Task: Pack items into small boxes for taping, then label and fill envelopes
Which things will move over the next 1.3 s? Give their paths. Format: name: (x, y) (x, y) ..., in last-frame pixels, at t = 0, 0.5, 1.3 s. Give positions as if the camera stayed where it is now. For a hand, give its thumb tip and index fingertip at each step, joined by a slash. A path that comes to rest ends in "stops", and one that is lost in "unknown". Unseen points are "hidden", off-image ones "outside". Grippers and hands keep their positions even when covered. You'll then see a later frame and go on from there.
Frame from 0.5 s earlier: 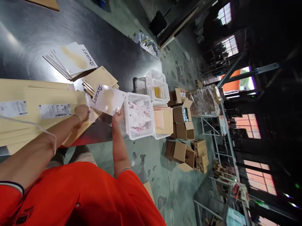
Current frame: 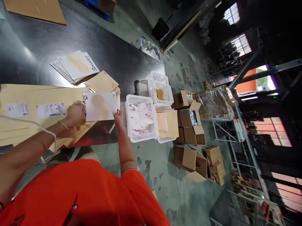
white Skeaury product packet: (100, 106) (74, 100) hidden
tan padded envelope with shipping label: (57, 111) (39, 114) (36, 114)
left hand: (85, 111)/(81, 109) (62, 112)/(62, 112) (56, 116)/(52, 105)
right hand: (111, 111)/(111, 111) (72, 117)/(71, 119) (91, 97)/(86, 98)

